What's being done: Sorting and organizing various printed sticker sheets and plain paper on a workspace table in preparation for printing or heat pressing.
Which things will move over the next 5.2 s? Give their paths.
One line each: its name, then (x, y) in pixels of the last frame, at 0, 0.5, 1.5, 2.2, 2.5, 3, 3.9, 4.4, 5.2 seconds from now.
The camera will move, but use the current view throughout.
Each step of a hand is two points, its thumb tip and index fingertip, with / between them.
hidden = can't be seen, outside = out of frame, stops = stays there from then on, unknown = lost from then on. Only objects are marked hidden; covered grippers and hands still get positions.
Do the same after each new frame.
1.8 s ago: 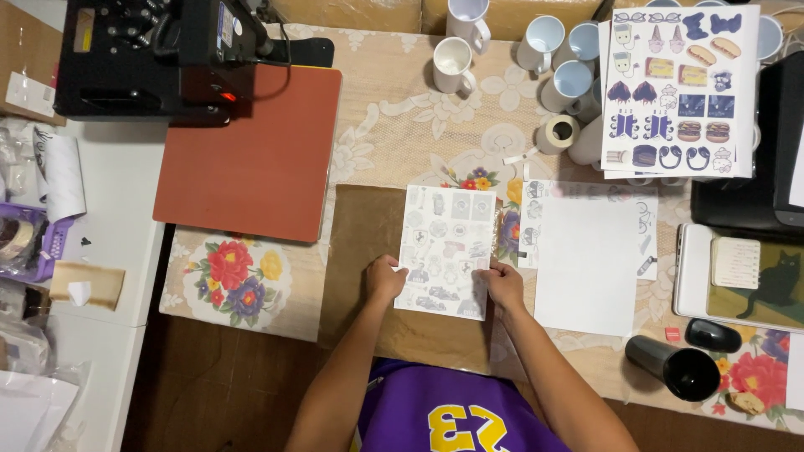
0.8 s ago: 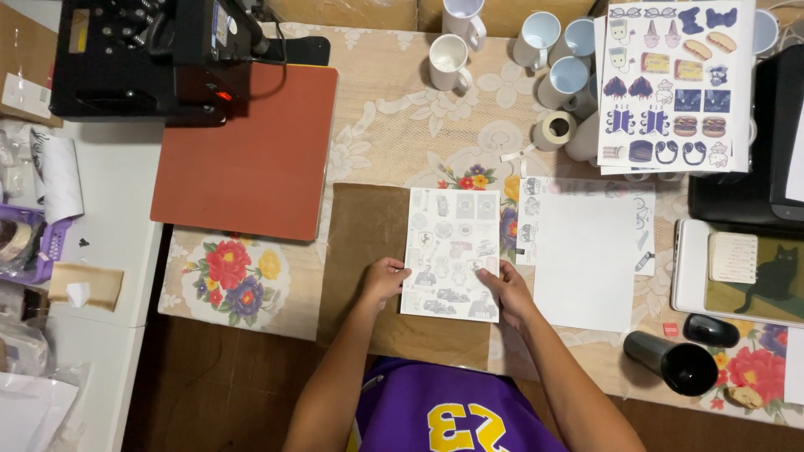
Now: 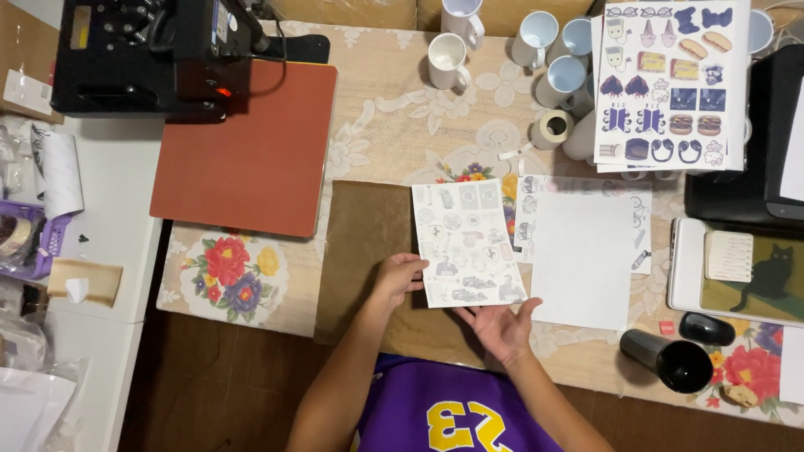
pale printed sticker sheet: (467, 245) (471, 242) (472, 244) (468, 246) (466, 247) (448, 249) (448, 261) (446, 268) (438, 270)
left hand: (429, 261)/(421, 259) (437, 259)/(434, 259) (433, 265)/(430, 259) (433, 267)/(432, 269) (432, 267)/(433, 272) (407, 271)/(406, 274) (411, 276)/(401, 276) (413, 281)/(410, 280) (406, 287)/(403, 286)
right hand: (548, 295)/(487, 265) (463, 284)/(461, 274) (464, 287)/(463, 276) (458, 290)/(461, 279) (455, 292)/(461, 280) (486, 288)/(488, 286) (486, 277)/(486, 277) (485, 288)/(484, 286) (581, 284)/(633, 280)

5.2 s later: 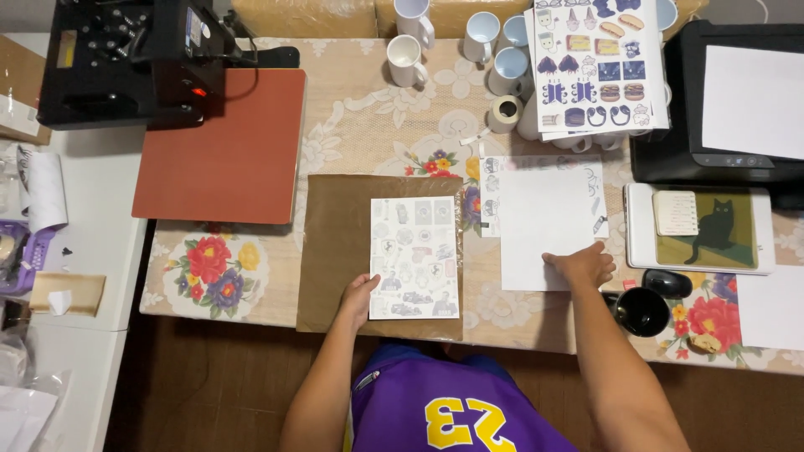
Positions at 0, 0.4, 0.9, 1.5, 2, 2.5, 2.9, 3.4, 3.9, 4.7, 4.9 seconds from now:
plain white paper sheet: (546, 230) (529, 223) (389, 263) (414, 260) (417, 254) (417, 254) (418, 254) (416, 257) (415, 259) (414, 256) (416, 251)
left hand: (383, 275)/(381, 275) (382, 272)/(380, 275) (352, 257)/(369, 267) (375, 270)/(368, 263) (376, 264)/(372, 256) (379, 264)/(374, 256) (382, 263)/(377, 261) (379, 263)/(375, 266) (378, 262)/(374, 271) (378, 262)/(377, 258) (378, 259)/(378, 255)
right hand: (547, 256)/(594, 249) (535, 244)/(542, 234) (433, 271)/(436, 263) (446, 278)/(453, 270) (450, 277)/(459, 268) (447, 277)/(462, 263) (445, 281)/(466, 268) (433, 310)/(461, 267) (430, 329)/(454, 270) (431, 324)/(457, 273) (432, 309)/(464, 269)

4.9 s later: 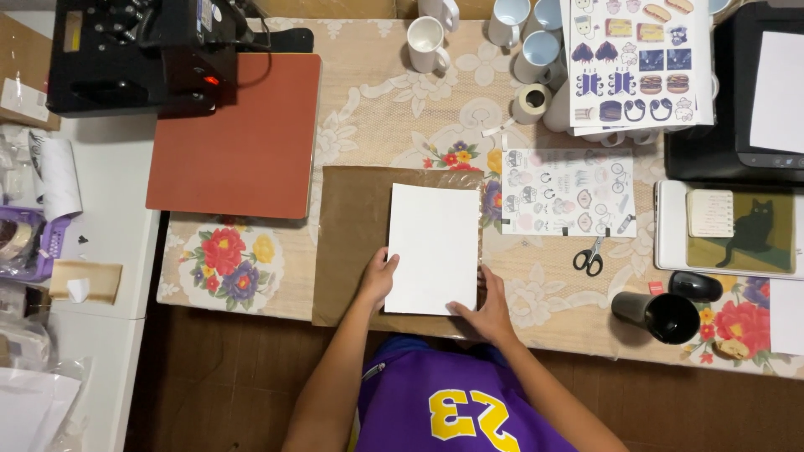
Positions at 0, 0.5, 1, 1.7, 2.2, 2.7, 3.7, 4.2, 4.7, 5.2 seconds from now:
pale printed sticker sheet: hidden hidden hidden (516, 246) (478, 255) hidden hidden hidden hidden hidden
plain white paper sheet: (433, 249) (435, 238) (461, 228) (527, 246) (488, 258) (478, 258) (317, 228) (260, 186) (233, 159) (205, 134)
left hand: (392, 254)/(393, 249) (392, 241)/(395, 235) (438, 238)/(435, 224) (534, 308)/(517, 258) (490, 252)/(468, 224) (446, 247)/(440, 232) (286, 224)/(287, 218) (255, 207)/(258, 199) (225, 201)/(227, 193) (217, 185)/(218, 178)
right hand: (449, 308)/(482, 267) (474, 259)/(484, 248) (495, 229)/(496, 223) (488, 249)/(476, 243) (482, 252)/(471, 239) (479, 256)/(495, 230) (378, 222)/(388, 194) (326, 184)/(339, 161) (302, 164)/(323, 147) (269, 208)/(301, 171)

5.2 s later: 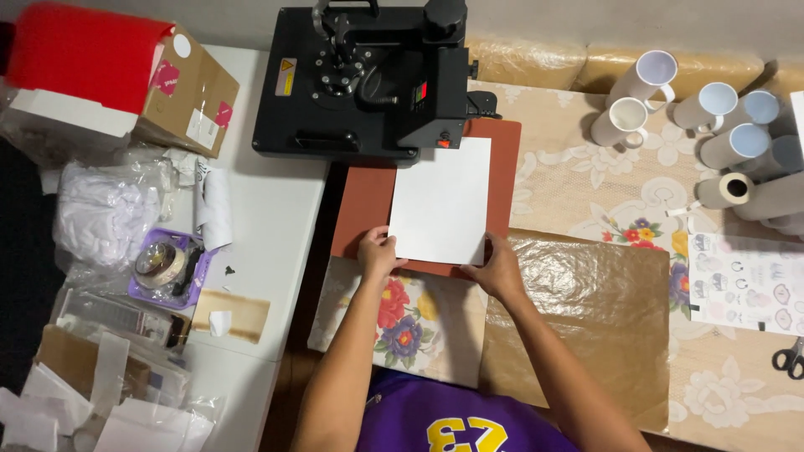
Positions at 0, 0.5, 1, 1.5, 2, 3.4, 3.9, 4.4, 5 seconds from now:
plain white paper sheet: (441, 201) (439, 198) (446, 203) (561, 236) (568, 226) (562, 215) stops
black heat press swing head: (342, 83) (342, 83) (342, 83) (342, 83) (342, 83) (342, 83) (342, 83) (336, 80) (338, 109)
left hand: (392, 238)/(388, 230) (388, 233)/(387, 226) (397, 242)/(394, 232) (501, 279)/(496, 266) (522, 256)/(516, 248) (438, 150)/(425, 114) (434, 149)/(418, 113) (364, 140)/(344, 109) (368, 178)/(357, 164)
right hand: (457, 270)/(486, 235) (461, 270)/(484, 242) (475, 254)/(493, 246) (599, 312)/(609, 299) (602, 280)/(608, 273) (510, 362)/(518, 363) (496, 369)/(506, 370) (497, 373)/(506, 375) (498, 353)/(502, 354)

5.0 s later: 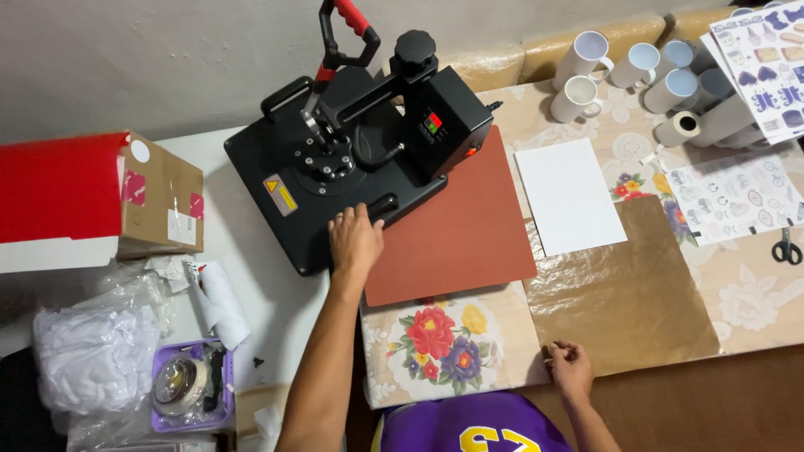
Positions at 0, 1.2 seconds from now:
black heat press swing head: (329, 167) (361, 200)
left hand: (380, 223)/(365, 213) (435, 232)/(421, 218)
right hand: (553, 344)/(557, 343) (571, 337)/(573, 338)

